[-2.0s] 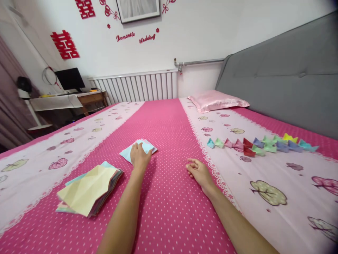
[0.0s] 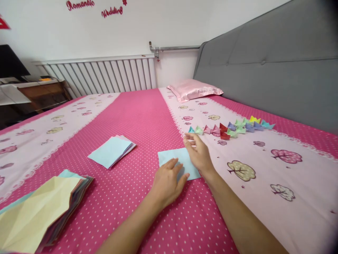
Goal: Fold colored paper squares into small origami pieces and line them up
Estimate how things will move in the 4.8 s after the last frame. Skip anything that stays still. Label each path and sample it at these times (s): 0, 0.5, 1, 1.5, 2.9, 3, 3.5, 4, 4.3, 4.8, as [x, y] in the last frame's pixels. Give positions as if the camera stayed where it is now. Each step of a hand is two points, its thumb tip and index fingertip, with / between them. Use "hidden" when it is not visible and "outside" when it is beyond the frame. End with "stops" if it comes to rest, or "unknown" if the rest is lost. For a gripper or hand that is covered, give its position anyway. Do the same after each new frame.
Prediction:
light blue paper square: [178, 162] [179, 160] [173, 167] [177, 166] [167, 159] [169, 160] [170, 161] [167, 162] [165, 157] [166, 162]
left hand: [187, 175]/[184, 165] [173, 171]/[173, 157] [171, 167]/[168, 155] [163, 159]/[156, 152] [159, 153]/[153, 147] [158, 153]/[154, 147] [158, 154]/[153, 148] [166, 160]/[164, 147] [167, 166]/[166, 154] [166, 164]/[165, 153]
right hand: [185, 139]/[184, 134] [163, 165]/[166, 152] [171, 159]/[177, 149] [183, 153]/[189, 143] [172, 168]/[170, 173] [182, 152]/[180, 154] [183, 161]/[183, 155] [164, 159]/[163, 145] [161, 165]/[162, 151] [163, 162]/[165, 151]

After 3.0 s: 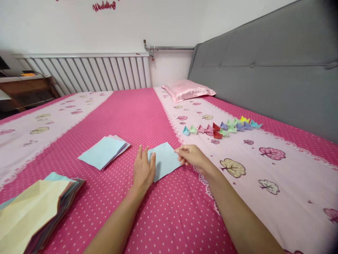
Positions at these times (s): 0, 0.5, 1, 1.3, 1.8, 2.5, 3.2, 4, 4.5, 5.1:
left hand: [154, 153]/[149, 147] [153, 154]/[148, 148] [161, 160]/[159, 148] [162, 166]/[161, 154] [161, 165]/[160, 153] [158, 162]/[151, 153] [138, 156]/[138, 154] [162, 167]/[159, 152] [156, 164]/[154, 153] [150, 157]/[148, 156]
right hand: [177, 152]/[175, 154] [178, 161]/[178, 155] [160, 159]/[158, 146] [157, 166]/[157, 151] [158, 163]/[160, 151] [161, 160]/[166, 149] [179, 150]/[182, 143] [176, 155]/[172, 145] [172, 159]/[169, 147] [173, 151]/[171, 149]

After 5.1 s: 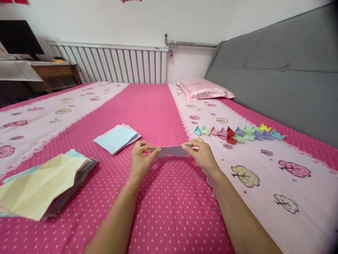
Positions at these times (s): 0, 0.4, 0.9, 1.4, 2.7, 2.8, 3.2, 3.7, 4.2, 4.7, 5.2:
light blue paper square: [171, 150] [173, 156] [174, 156] [174, 153] [163, 154] [164, 154] [167, 157] [168, 147] [171, 148] [179, 168] [176, 158]
left hand: [160, 149]/[158, 148] [167, 151]/[167, 153] [165, 150]/[167, 151] [167, 151]/[170, 151] [159, 147]/[164, 145] [159, 148]/[163, 145] [163, 150]/[167, 148] [166, 158]/[171, 150] [172, 156]/[179, 152] [176, 173]/[179, 176] [176, 162]/[178, 160]
right hand: [183, 146]/[182, 144] [185, 144]/[184, 147] [183, 148]/[182, 149] [181, 152]/[179, 149] [172, 162]/[161, 162] [173, 161]/[163, 159] [173, 160]/[167, 158] [171, 156]/[169, 155] [171, 153]/[176, 150] [176, 156]/[174, 153] [181, 144]/[181, 147]

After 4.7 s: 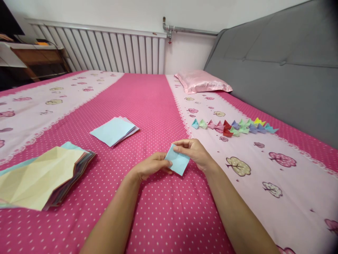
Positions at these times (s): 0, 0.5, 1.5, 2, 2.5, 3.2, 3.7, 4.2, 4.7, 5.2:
light blue paper square: [177, 159] [174, 150] [180, 148] [176, 152] [173, 145] [161, 139] [160, 139] [160, 136] [160, 137] [161, 133]
left hand: [175, 164]/[177, 167] [175, 154]/[176, 152] [171, 145]/[182, 152] [168, 143]/[186, 151] [164, 141]/[174, 140] [156, 134]/[164, 132] [156, 137]/[165, 133] [159, 138]/[170, 137] [168, 147]/[172, 142] [163, 141]/[165, 140]
right hand: [174, 148]/[172, 146] [179, 136]/[179, 139] [191, 132]/[187, 137] [187, 135]/[179, 133] [173, 146]/[173, 139] [178, 144]/[172, 142] [170, 149]/[166, 145] [170, 145]/[169, 142] [171, 144]/[176, 135] [172, 144]/[174, 143]

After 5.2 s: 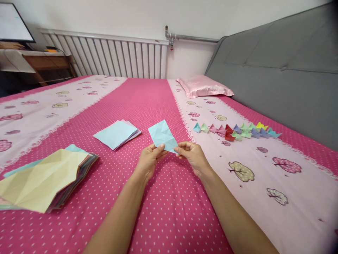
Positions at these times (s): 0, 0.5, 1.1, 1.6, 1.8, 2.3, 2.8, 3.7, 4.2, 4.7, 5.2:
light blue paper square: [164, 137] [163, 137] [174, 137] [174, 141] [173, 141] [171, 145] [171, 139] [173, 140] [168, 145] stops
left hand: [166, 145]/[168, 143] [163, 142]/[165, 145] [170, 145]/[170, 144] [163, 146]/[166, 136] [163, 143]/[165, 138] [165, 149]/[167, 143] [168, 148]/[168, 143] [171, 149]/[165, 135] [176, 155]/[175, 157] stops
right hand: [175, 148]/[176, 147] [176, 153]/[176, 144] [181, 146]/[189, 123] [182, 147]/[176, 143] [181, 147]/[176, 143] [180, 152]/[173, 149] [176, 151]/[173, 147] [177, 145]/[186, 142] [177, 143]/[182, 136] [178, 144]/[179, 147] [188, 137]/[187, 138]

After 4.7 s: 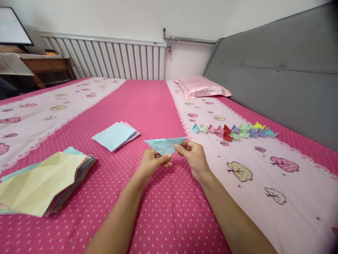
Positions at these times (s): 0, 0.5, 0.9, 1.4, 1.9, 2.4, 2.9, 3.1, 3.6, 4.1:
light blue paper square: [165, 146] [165, 146] [166, 138] [163, 141] [174, 153] [176, 157] [177, 154] [175, 156] [168, 152] [171, 156]
left hand: [173, 156]/[173, 156] [174, 156]/[172, 156] [167, 148]/[164, 148] [157, 141]/[155, 147] [165, 147]/[165, 154] [170, 148]/[172, 151] [186, 160]/[186, 152] [177, 153]/[179, 146] [162, 150]/[171, 138] [165, 145]/[175, 142]
right hand: [175, 146]/[177, 148] [186, 138]/[185, 139] [187, 138]/[186, 140] [176, 151]/[176, 153] [179, 145]/[177, 140] [169, 154]/[169, 143] [178, 150]/[173, 144] [178, 151]/[170, 142] [176, 154]/[165, 143] [168, 162]/[165, 143]

